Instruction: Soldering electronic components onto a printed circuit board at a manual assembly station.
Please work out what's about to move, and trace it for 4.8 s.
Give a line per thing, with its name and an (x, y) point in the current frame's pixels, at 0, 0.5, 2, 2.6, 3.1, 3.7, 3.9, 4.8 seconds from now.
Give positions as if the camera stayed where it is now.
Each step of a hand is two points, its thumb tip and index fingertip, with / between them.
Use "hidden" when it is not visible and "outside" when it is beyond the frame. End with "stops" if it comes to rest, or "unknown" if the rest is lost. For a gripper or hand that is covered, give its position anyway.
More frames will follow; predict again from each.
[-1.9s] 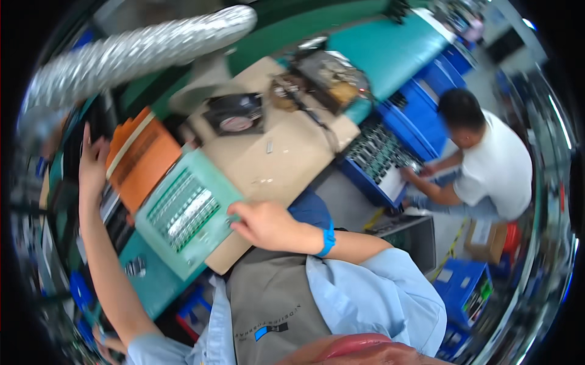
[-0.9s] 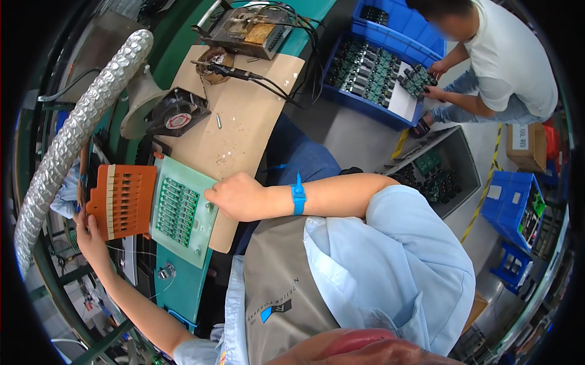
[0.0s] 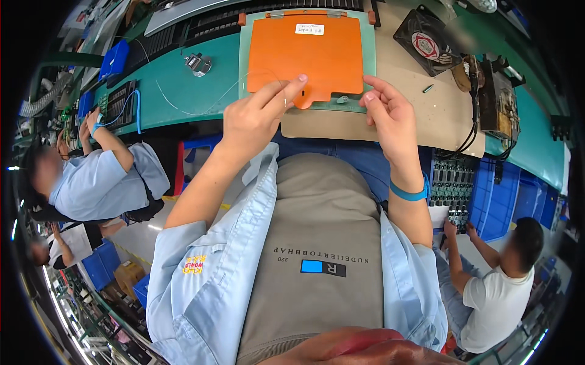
thin solder wire: (279, 91) (260, 93) (282, 64) (284, 64) (281, 65) (293, 64) (299, 74) (263, 90)
left hand: (278, 99)/(300, 80) (278, 93)/(290, 80) (296, 101)/(294, 91) (298, 100)/(296, 90) (298, 103)/(296, 94) (306, 102)/(306, 94) (302, 107)/(304, 99) (259, 106)/(257, 96)
right hand: (368, 94)/(360, 81) (334, 106)/(336, 97) (320, 95)/(329, 94) (318, 92)/(330, 92) (330, 99)/(341, 98) (340, 108)/(352, 107) (340, 113)/(350, 109) (365, 99)/(371, 86)

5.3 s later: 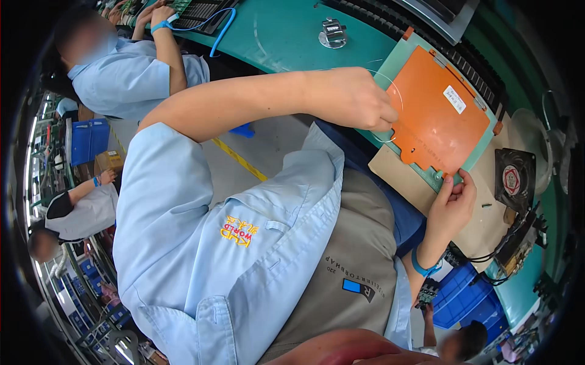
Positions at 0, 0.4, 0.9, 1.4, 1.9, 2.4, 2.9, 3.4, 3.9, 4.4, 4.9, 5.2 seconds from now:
green PCB fixture with orange hinged lid: (437, 111) (427, 102) (433, 112) (432, 108) (436, 105) (445, 157) (440, 121) (426, 123) (435, 127) stops
thin solder wire: (398, 102) (372, 65) (378, 59) (376, 58) (389, 99) (402, 171) (373, 91) (370, 94) (370, 131) (386, 200) (357, 211) (396, 164)
left hand: (370, 111)/(374, 116) (367, 97)/(377, 73) (376, 102)/(381, 67) (372, 95)/(378, 64) (389, 96)/(392, 64) (391, 205)/(417, 221) (368, 119)/(379, 102) (366, 133)/(368, 119) (366, 151)/(368, 141) (361, 197)/(360, 199) (320, 205)/(319, 213) (378, 187)/(388, 210)
right hand: (448, 176)/(458, 169) (398, 136)/(404, 125) (383, 114)/(386, 105) (442, 152)/(456, 140) (467, 158)/(490, 147) (503, 208)/(492, 164) (485, 169)/(480, 146) (468, 158)/(471, 141) (466, 169)/(485, 156) (409, 224)/(416, 222) (442, 213)/(447, 212) (389, 219)/(394, 210)

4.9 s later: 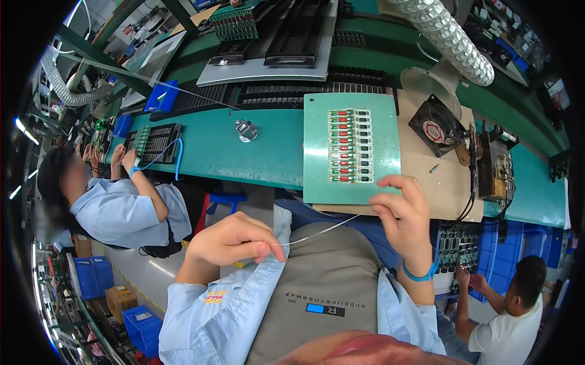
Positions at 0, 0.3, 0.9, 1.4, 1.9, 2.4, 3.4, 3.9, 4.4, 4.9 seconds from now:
thin solder wire: (302, 239) (305, 193) (339, 208) (291, 211) (306, 220) (341, 203) (336, 192) (333, 191) (308, 142) (299, 151)
black soldering iron: (473, 151) (473, 151) (473, 151) (473, 151) (473, 151) (473, 151) (473, 151) (473, 151) (473, 151) (483, 158)
left hand: (272, 247)/(278, 255) (295, 213)/(312, 223) (301, 203)/(310, 210) (260, 214)/(274, 220) (270, 227)/(269, 238) (313, 204)/(309, 205) (339, 200)/(347, 179) (327, 190)/(334, 186) (313, 144)/(313, 141) (293, 148)/(293, 143)
right hand: (378, 202)/(380, 198) (337, 234)/(332, 225) (414, 205)/(401, 214) (430, 197)/(421, 199) (398, 210)/(388, 207) (373, 207)/(372, 209) (367, 205)/(359, 211) (357, 203)/(353, 210) (437, 199)/(434, 190) (487, 194)/(485, 177)

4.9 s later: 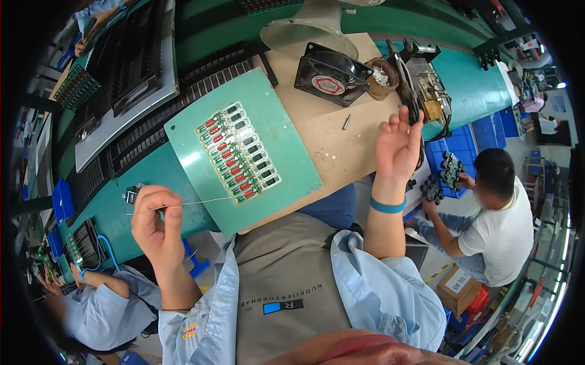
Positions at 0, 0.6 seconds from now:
black soldering iron: (407, 89) (431, 150)
right hand: (425, 127)/(416, 107) (442, 178)/(442, 146)

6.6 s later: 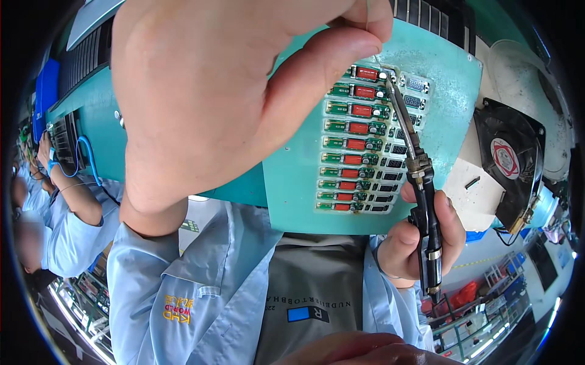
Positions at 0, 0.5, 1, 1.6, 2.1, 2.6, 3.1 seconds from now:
thin solder wire: hidden hidden (370, 51) (375, 51) (343, 31) (309, 15) (255, 32)
black soldering iron: (420, 178) (428, 188) (421, 181) (419, 175) (433, 188) (441, 252) (499, 213)
right hand: (400, 231)/(439, 189) (405, 258)/(448, 213) (399, 232)/(439, 192) (397, 230)/(438, 192) (407, 257)/(449, 209) (425, 280)/(445, 261) (492, 216)/(505, 214)

